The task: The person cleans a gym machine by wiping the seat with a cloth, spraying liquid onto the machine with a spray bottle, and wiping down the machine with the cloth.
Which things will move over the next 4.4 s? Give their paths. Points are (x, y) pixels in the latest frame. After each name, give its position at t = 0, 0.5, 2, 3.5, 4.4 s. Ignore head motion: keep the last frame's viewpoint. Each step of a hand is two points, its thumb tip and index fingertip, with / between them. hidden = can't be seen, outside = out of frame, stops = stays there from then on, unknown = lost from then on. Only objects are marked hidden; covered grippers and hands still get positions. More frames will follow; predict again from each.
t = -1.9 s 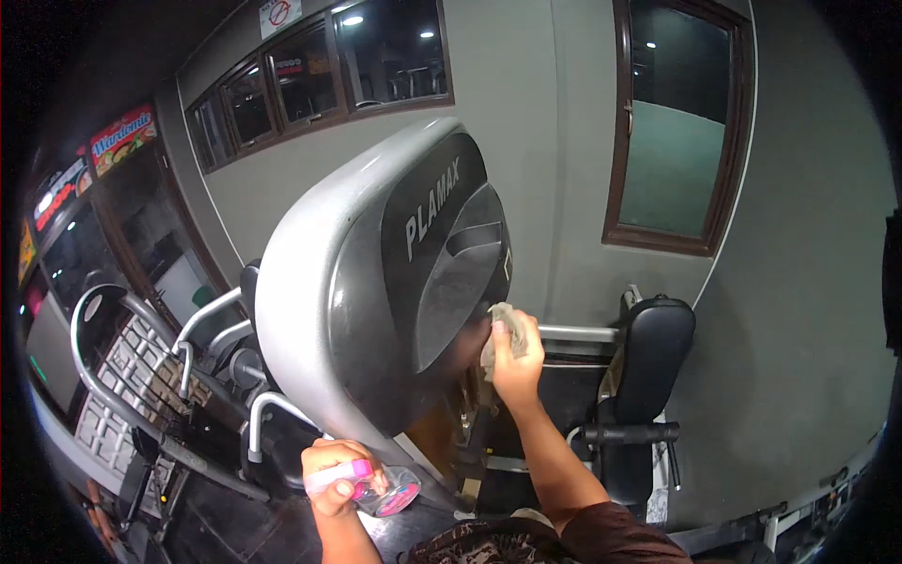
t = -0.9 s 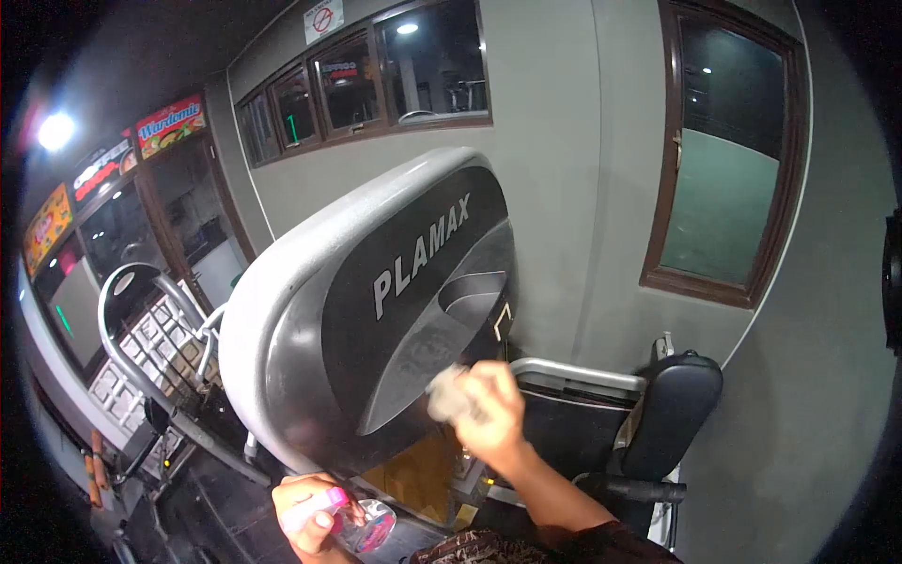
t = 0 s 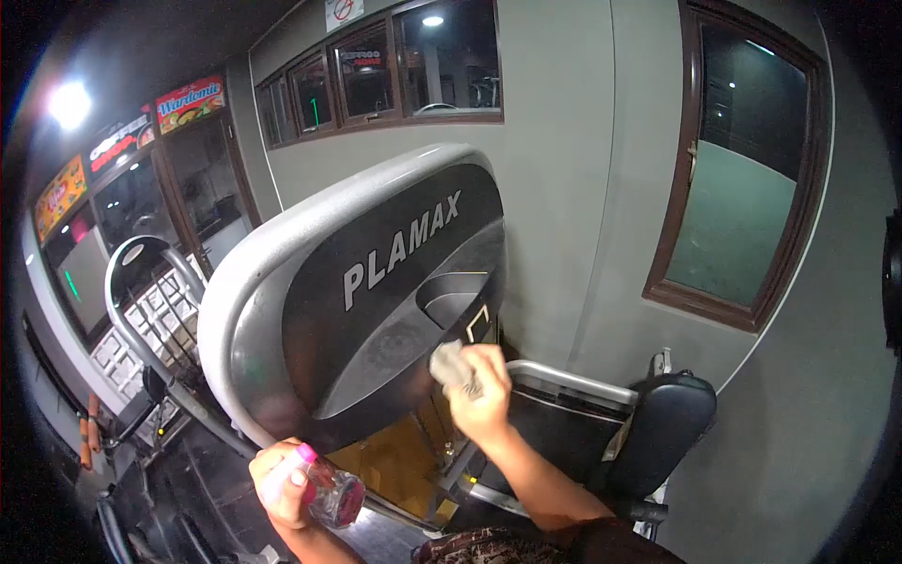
clear spray bottle with pink nozzle: (323, 485) (331, 488) (349, 473) (337, 474) (286, 483)
crumpled gray cloth: (454, 368) (486, 328) (482, 338) (450, 334) (337, 402)
left hand: (300, 476)/(311, 461) (305, 470)/(316, 461) (329, 461)/(332, 450) (335, 459)/(336, 452) (288, 484)/(301, 476)
right hand: (449, 372)/(461, 350) (479, 331)/(492, 310) (482, 342)/(489, 320) (440, 339)/(446, 320) (354, 406)/(340, 399)

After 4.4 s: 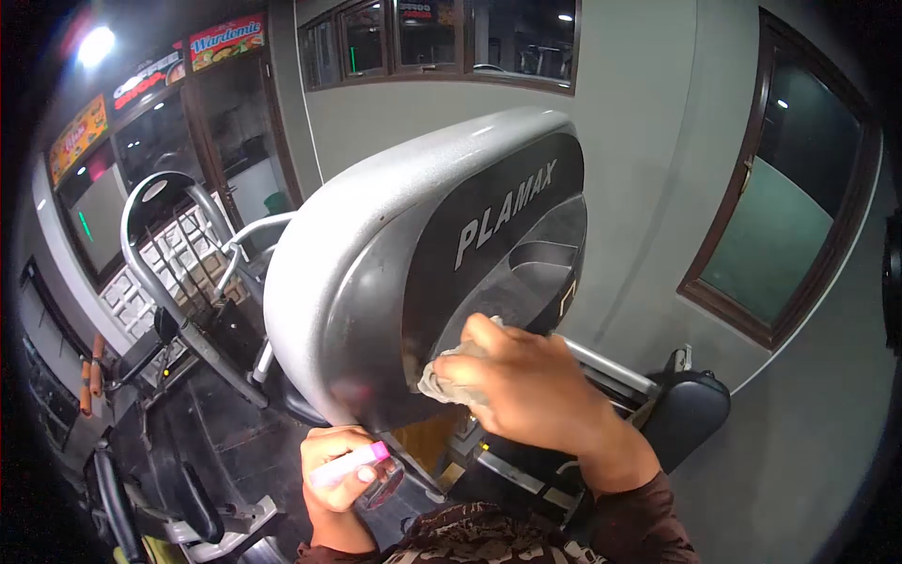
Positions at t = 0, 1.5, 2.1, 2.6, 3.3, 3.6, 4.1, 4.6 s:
clear spray bottle with pink nozzle: (368, 468) (353, 470) (350, 473) (348, 471) (350, 472) (356, 474) (379, 476) (469, 462)
crumpled gray cloth: (448, 376) (498, 273) (497, 277) (521, 283) (504, 269) (465, 364) (512, 364) (549, 324)
left hand: (377, 472)/(382, 457) (373, 479)/(377, 463) (370, 478)/(376, 466) (371, 475)/(376, 465) (371, 476)/(377, 464) (369, 479)/(377, 463) (384, 479)/(381, 456) (482, 461)/(459, 442)
right hand: (468, 382)/(454, 373) (501, 282)/(508, 266) (501, 278)/(510, 272) (516, 283)/(519, 267) (502, 280)/(508, 263) (487, 367)/(468, 340) (500, 377)/(517, 358) (544, 337)/(552, 327)

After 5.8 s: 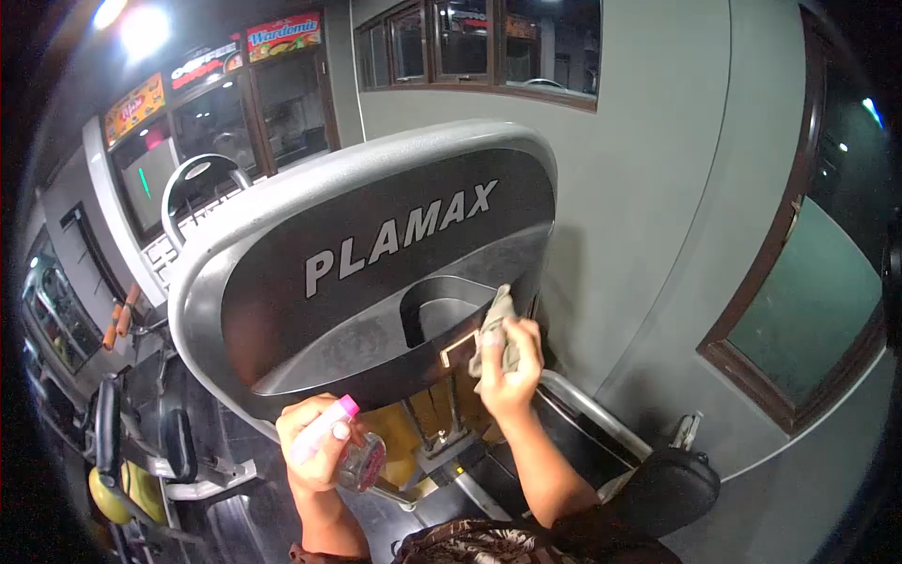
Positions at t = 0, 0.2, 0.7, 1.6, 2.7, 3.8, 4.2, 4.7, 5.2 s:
clear spray bottle with pink nozzle: (348, 446) (359, 444) (366, 446) (365, 443) (358, 441) (342, 433) (338, 435) (281, 446) (273, 441)
crumpled gray cloth: (495, 330) (481, 364) (508, 328) (544, 288) (533, 269) (489, 274) (448, 264) (443, 265) (375, 308)
left hand: (347, 426)/(352, 415) (351, 410)/(355, 415) (354, 409)/(359, 412) (358, 412)/(357, 416) (362, 414)/(362, 414) (367, 420)/(362, 414) (365, 427)/(360, 420) (291, 435)/(294, 422) (288, 432)/(292, 425)
right hand: (486, 337)/(502, 319) (481, 371)/(493, 352) (501, 336)/(513, 322) (532, 290)/(540, 278) (530, 257)/(519, 248) (492, 254)/(487, 248) (460, 271)/(461, 266) (455, 274)/(461, 268) (392, 323)/(395, 315)

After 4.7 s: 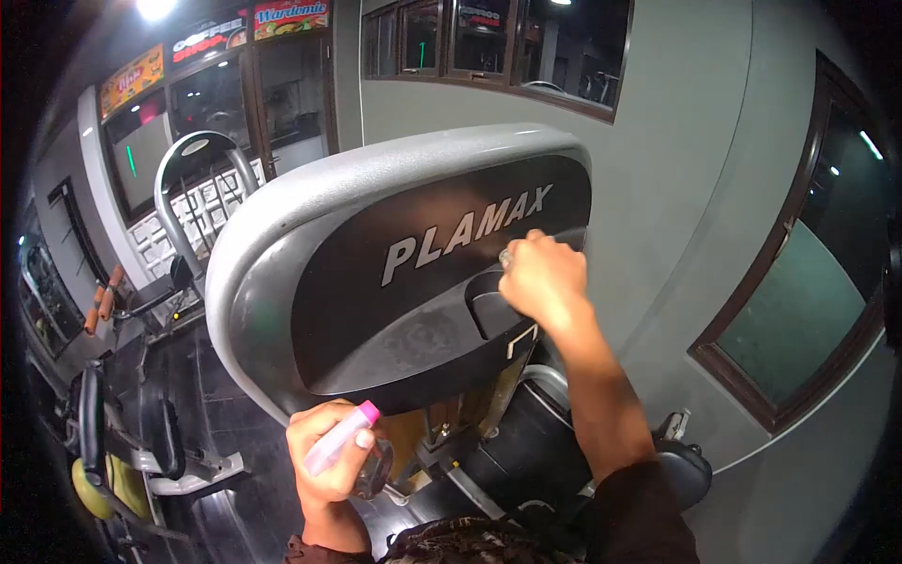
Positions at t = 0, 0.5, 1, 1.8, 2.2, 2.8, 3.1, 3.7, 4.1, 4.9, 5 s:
clear spray bottle with pink nozzle: (359, 448) (345, 443) (342, 444) (341, 457) (338, 461) (335, 457) (332, 457) (336, 456) stops
crumpled gray cloth: (505, 259) (448, 297) (461, 290) (405, 335) (350, 372) (382, 365) (443, 348) (461, 327) (430, 318) (509, 273) (509, 280)
left hand: (375, 435)/(371, 420) (367, 432)/(365, 424) (371, 436)/(365, 429) (339, 438)/(349, 433) (333, 443)/(344, 433) (333, 444)/(343, 435) (331, 444)/(340, 432) (334, 443)/(342, 433) (334, 443)/(343, 433) stops
right hand: (518, 268)/(519, 263) (469, 313)/(467, 305) (470, 294)/(465, 290) (415, 341)/(416, 338) (366, 381)/(344, 376) (409, 393)/(381, 373) (453, 373)/(444, 358) (468, 334)/(467, 326) (455, 327)/(433, 321) (529, 287)/(506, 269) (524, 302)/(506, 277)

